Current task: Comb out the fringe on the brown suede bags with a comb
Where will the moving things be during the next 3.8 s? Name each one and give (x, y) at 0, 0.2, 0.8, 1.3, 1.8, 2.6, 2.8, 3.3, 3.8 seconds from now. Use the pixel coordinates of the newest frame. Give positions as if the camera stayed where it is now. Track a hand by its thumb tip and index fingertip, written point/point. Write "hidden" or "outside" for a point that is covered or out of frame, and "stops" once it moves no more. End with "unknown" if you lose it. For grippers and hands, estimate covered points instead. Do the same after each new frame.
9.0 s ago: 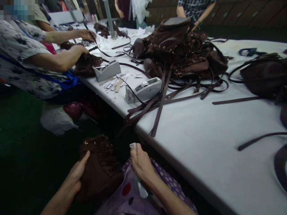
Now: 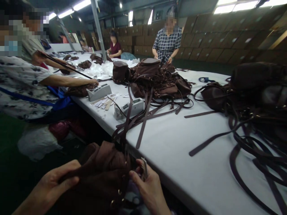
white plastic comb: (145, 169) (129, 161) (115, 211) (139, 156) (104, 191) (92, 181) (106, 174) (90, 171) (108, 162)
brown suede fringed bag: (101, 179) (105, 176) (115, 185) (108, 187) (69, 197) (86, 202) (92, 201) (85, 203) (87, 197)
left hand: (82, 175)/(82, 174) (92, 182)/(92, 185) outside/(116, 168) (92, 178)/(92, 170) (78, 169)/(84, 165) (90, 187)/(92, 189) (90, 190)/(94, 192) (86, 191)/(89, 192) (82, 189)/(84, 189)
right hand: (131, 170)/(134, 160) (115, 185)/(122, 144) (108, 207)/outside (127, 154)/(127, 149) (104, 197)/(104, 195) (103, 198)/(98, 184) (113, 188)/(109, 174) (103, 185)/(99, 167) (113, 176)/(109, 161)

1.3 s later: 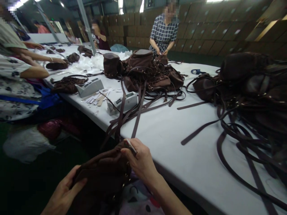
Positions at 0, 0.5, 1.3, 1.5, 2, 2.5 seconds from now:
white plastic comb: (133, 148) (101, 184) (89, 176) (103, 168) (86, 168) (104, 157)
brown suede fringed bag: (104, 181) (63, 195) (82, 197) (88, 195) (82, 198) (83, 192)
left hand: (87, 174)/(87, 166) (72, 167)/(79, 162) (85, 182)/(89, 184) (86, 185)/(91, 186) (82, 186)/(86, 187) (78, 186)/(80, 185)
right hand: (121, 148)/(121, 143) (101, 190)/(101, 189) (100, 191)/(95, 179) (111, 180)/(106, 168) (99, 179)/(94, 163) (109, 170)/(105, 155)

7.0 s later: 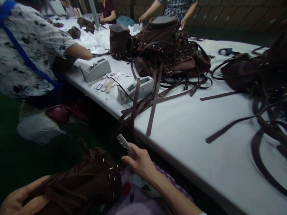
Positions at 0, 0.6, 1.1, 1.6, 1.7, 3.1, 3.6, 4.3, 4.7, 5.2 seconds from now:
white plastic comb: (127, 148) (123, 166) (122, 171) (122, 173) (124, 170) (119, 174) (105, 177) (125, 149) (130, 147) (124, 155)
brown suede fringed bag: hidden (103, 200) (91, 204) (94, 201) (96, 202) (98, 208) (93, 209) (90, 208) (90, 206) (91, 194)
right hand: (124, 156)/(124, 145) (115, 167)/(117, 173) (113, 186)/(118, 182) (119, 186)/(119, 187) (119, 182)/(121, 184) (128, 178)/(123, 175) (121, 179)/(117, 176) (128, 156)/(127, 157) (134, 160)/(130, 157) (122, 156)/(121, 161)

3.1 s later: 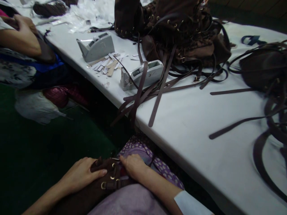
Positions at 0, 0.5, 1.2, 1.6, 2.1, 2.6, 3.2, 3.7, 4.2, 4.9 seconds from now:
white plastic comb: (117, 159) (104, 160) (125, 137) (130, 136) (124, 142) (128, 149) (127, 153) (138, 150) (117, 151) (127, 133)
brown suede fringed bag: (96, 187) (92, 188) (89, 187) (89, 186) (90, 176) (102, 158) (101, 163) (110, 163) (111, 178) (105, 176)
left hand: (106, 168)/(99, 173) (101, 171)/(97, 174) (95, 174)/(92, 179) (95, 170)/(94, 174) (97, 167)/(95, 158) (85, 152)/(83, 141) (85, 156)/(86, 146) (98, 152)/(96, 143) (118, 169)/(125, 158) (102, 162)/(105, 152)
right hand: (126, 163)/(121, 160) (119, 164)/(115, 161) (128, 143)/(126, 144) (133, 148)/(129, 145) (122, 143)/(121, 148) (122, 164)/(121, 155) (122, 172)/(119, 165) (131, 167)/(131, 155) (118, 167)/(117, 151) (123, 143)/(123, 137)

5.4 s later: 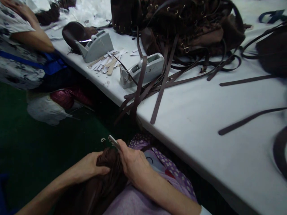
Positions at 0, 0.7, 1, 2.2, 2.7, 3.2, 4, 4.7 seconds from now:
white plastic comb: (115, 144) (111, 153) (137, 143) (103, 139) (138, 134) (160, 140) (145, 132) (136, 131)
brown suede fringed bag: (101, 182) (106, 174) (109, 170) (97, 173) (104, 167) (107, 166) (110, 165) (110, 163)
left hand: (109, 168)/(116, 157) (110, 159)/(105, 131) (105, 162)/(100, 134) (101, 149)/(88, 126) (90, 157)/(85, 135) unknown
right hand: (123, 154)/(116, 142) (121, 165)/(114, 150) (141, 147)/(137, 138) (119, 152)/(112, 142) (143, 141)/(139, 137) (161, 144)/(158, 138) (150, 140)/(144, 132) (147, 141)/(141, 133)

